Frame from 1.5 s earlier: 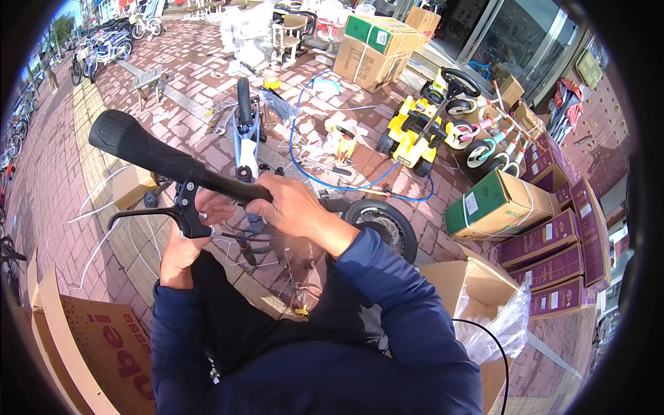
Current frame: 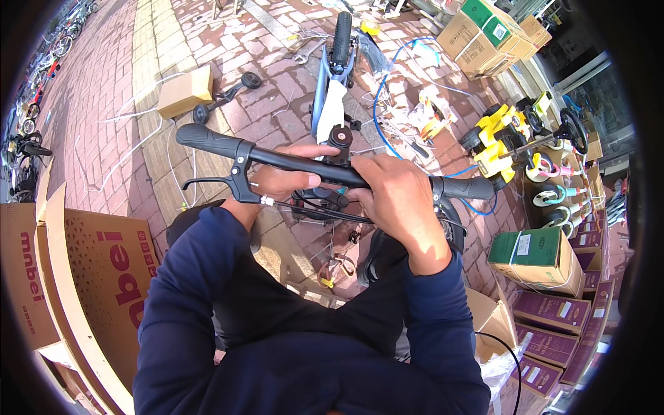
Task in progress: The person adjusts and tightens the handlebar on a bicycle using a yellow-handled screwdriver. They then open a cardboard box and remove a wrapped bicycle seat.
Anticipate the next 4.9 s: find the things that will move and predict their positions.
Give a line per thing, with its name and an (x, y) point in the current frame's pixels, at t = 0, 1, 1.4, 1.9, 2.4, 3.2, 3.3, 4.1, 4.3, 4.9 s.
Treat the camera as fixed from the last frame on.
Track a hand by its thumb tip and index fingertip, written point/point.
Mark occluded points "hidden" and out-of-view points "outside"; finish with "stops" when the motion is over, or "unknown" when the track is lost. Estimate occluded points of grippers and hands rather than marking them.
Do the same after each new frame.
black handlebar with grips and brake levers: (334, 173) (349, 145) (342, 163) (339, 164) (344, 165) (338, 178) (339, 178) (334, 183) (336, 182) (343, 166)
black stem clamp faceplate: (354, 237) (354, 237) (354, 237) (354, 237) hidden hidden hidden hidden hidden (305, 263)
left hand: (316, 181)/(335, 149) (337, 150)/(355, 127) (328, 174)/(345, 146) (327, 175)/(340, 145) (319, 170)/(330, 145) (317, 184)/(328, 157) (319, 183)/(329, 155) (312, 194)/(322, 160) (314, 195)/(326, 163) (329, 174)/(344, 146)
right hand: (357, 195)/(358, 163) (374, 162)/(367, 136) (370, 182)/(361, 148) (365, 181)/(371, 164) (341, 199)/(352, 178) (328, 258)/(332, 256) (333, 252)/(336, 251) (346, 245)/(351, 247) (344, 243)/(348, 245) (312, 268)/(315, 263)

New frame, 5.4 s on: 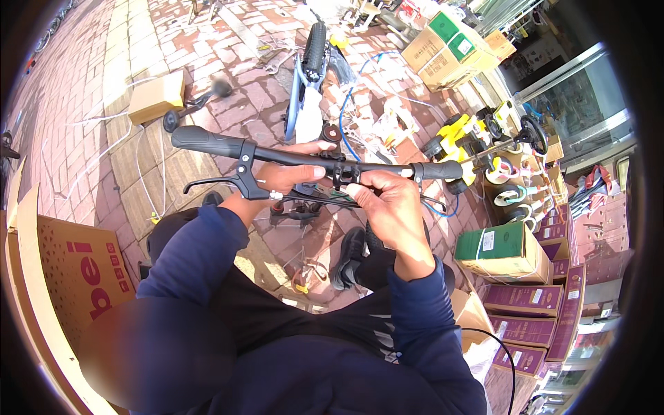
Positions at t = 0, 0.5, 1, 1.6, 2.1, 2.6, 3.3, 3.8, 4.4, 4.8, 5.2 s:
black stem clamp faceplate: (345, 174) (334, 171) (334, 169) (331, 166) (327, 191) (330, 176) (331, 176) (331, 175) (332, 175) (336, 176) (338, 176)
yellow T-handle hex screwdriver: (301, 288) (301, 288) (301, 288) (301, 288) (301, 288) (269, 283) (345, 253) (351, 252) (347, 251) (362, 250) (358, 249)
left hand: (321, 171)/(332, 148) (320, 168)/(333, 149) (320, 171)/(335, 150) (320, 170)/(332, 145) (316, 185)/(328, 158) (318, 178)/(331, 151) (319, 178)/(331, 152) stops
right hand: (352, 191)/(352, 185) (338, 185)/(345, 188) (340, 180)/(351, 186) (327, 260)/(332, 261) (303, 286)/(307, 285) (286, 294)/(285, 286) (338, 222)/(339, 231) (345, 211)/(343, 218) (344, 197)/(341, 211) (352, 190)/(344, 203) (348, 186)/(348, 199)

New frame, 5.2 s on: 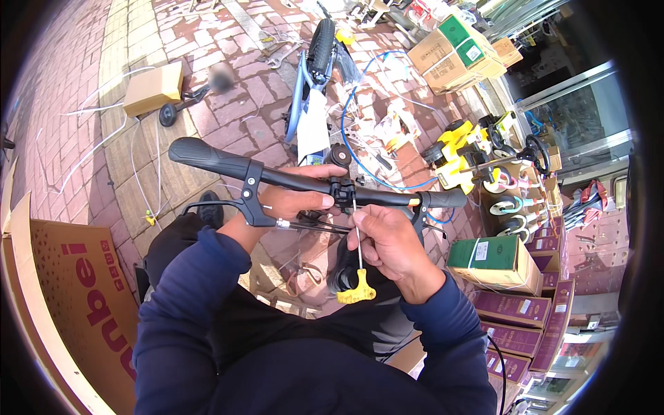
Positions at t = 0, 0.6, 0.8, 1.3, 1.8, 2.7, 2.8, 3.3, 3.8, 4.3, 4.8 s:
yellow T-handle hex screwdriver: (361, 276) (356, 275) (359, 275) (353, 274) (350, 273) (351, 273) (355, 273) (358, 271) (359, 276) (346, 275) (338, 273)
right hand: (355, 213)/(354, 225) (352, 206)/(349, 220) (351, 207)/(349, 221) (350, 212)/(345, 222) (351, 220)/(342, 236) (345, 235)/(344, 245) (344, 236)/(342, 244) (350, 234)/(339, 243) (349, 241)/(349, 254) (336, 241)/(339, 252) (337, 233)/(334, 247)

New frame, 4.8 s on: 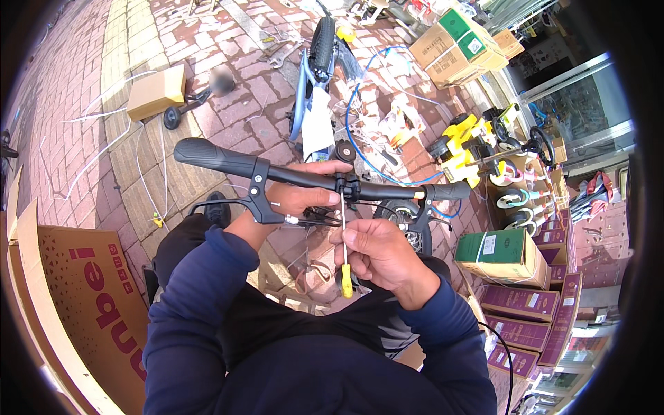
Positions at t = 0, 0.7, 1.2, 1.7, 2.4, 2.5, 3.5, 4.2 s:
yellow T-handle hex screwdriver: (345, 269) (338, 270) (335, 269) (338, 269) (340, 268) (342, 268) (348, 271) (332, 273)
right hand: (343, 229)/(341, 243) (337, 225)/(334, 241) (334, 233)/(334, 248) (331, 239)/(325, 250) (333, 241)/(323, 250) (333, 240)/(324, 251) (340, 248)/(333, 262) (324, 255)/(322, 265)

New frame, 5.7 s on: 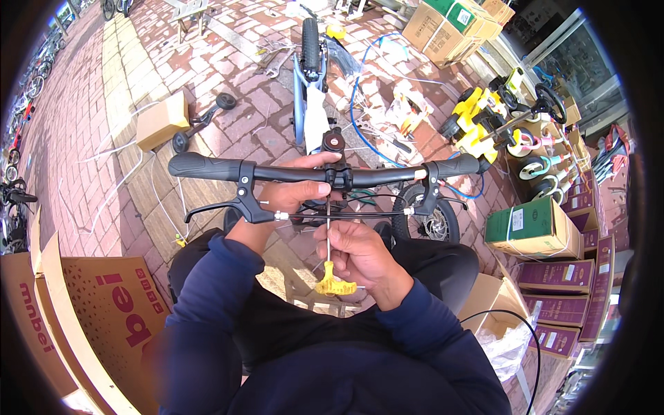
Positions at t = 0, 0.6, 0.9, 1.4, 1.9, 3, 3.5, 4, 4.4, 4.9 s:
black handlebar with grips and brake levers: (337, 177) (349, 176) (352, 177) (352, 176) (353, 175) (336, 177) stops
black stem clamp faceplate: (338, 178) (353, 176) (355, 176) (354, 175) (356, 174) (339, 178) (336, 177) stops
yellow T-handle hex screwdriver: (329, 268) (341, 265) (339, 263) (347, 261) (348, 259) (334, 265) (344, 271) stops
left hand: (325, 189)/(335, 158) (335, 189)/(346, 159) (336, 187)/(348, 157) (337, 188)/(349, 157) (339, 188)/(350, 156) (325, 187)/(337, 158) (323, 185)/(333, 157) stops
right hand: (330, 227)/(326, 241) (336, 231)/(326, 235) (337, 227)/(335, 236) (344, 226)/(332, 232) (346, 225)/(338, 234) (329, 234)/(329, 241) (340, 241)/(341, 249) (347, 228)/(341, 238) (342, 225)/(335, 236) (342, 228)/(332, 237)

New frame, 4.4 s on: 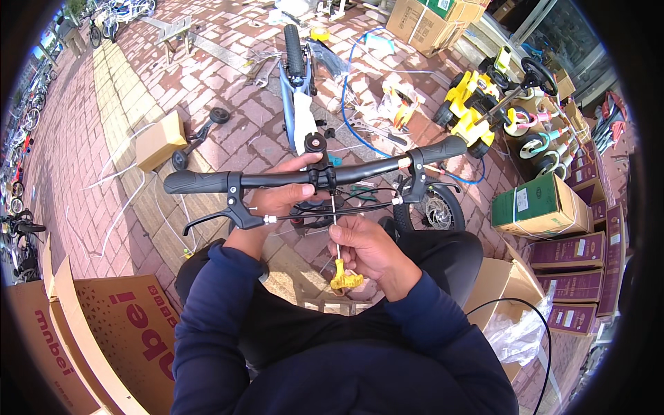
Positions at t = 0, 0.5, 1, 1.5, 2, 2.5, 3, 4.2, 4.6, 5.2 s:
black handlebar with grips and brake levers: (322, 177) (321, 178) (320, 177) (317, 179) (317, 179) (318, 178) (339, 168) (320, 171) (319, 177) (318, 178)
yellow T-handle hex screwdriver: (339, 265) (339, 263) (336, 263) (329, 262) (330, 263) (333, 261) (355, 249) (339, 251) (340, 260) (327, 261)
left hand: (311, 186)/(319, 156) (309, 187)/(317, 155) (309, 187)/(316, 156) (307, 188)/(316, 158) (306, 187)/(316, 158) (306, 187)/(315, 158) (321, 187)/(322, 144) (291, 196)/(284, 176) (309, 183)/(303, 166) (302, 179)/(300, 166)
right hand: (334, 222)/(328, 234) (333, 226)/(325, 236) (334, 227)/(326, 238) (326, 231)/(327, 241) (324, 232)/(326, 242) (331, 228)/(328, 240) (351, 214)/(348, 227) (338, 219)/(331, 226) (361, 237)/(345, 231) (338, 292)/(341, 278)

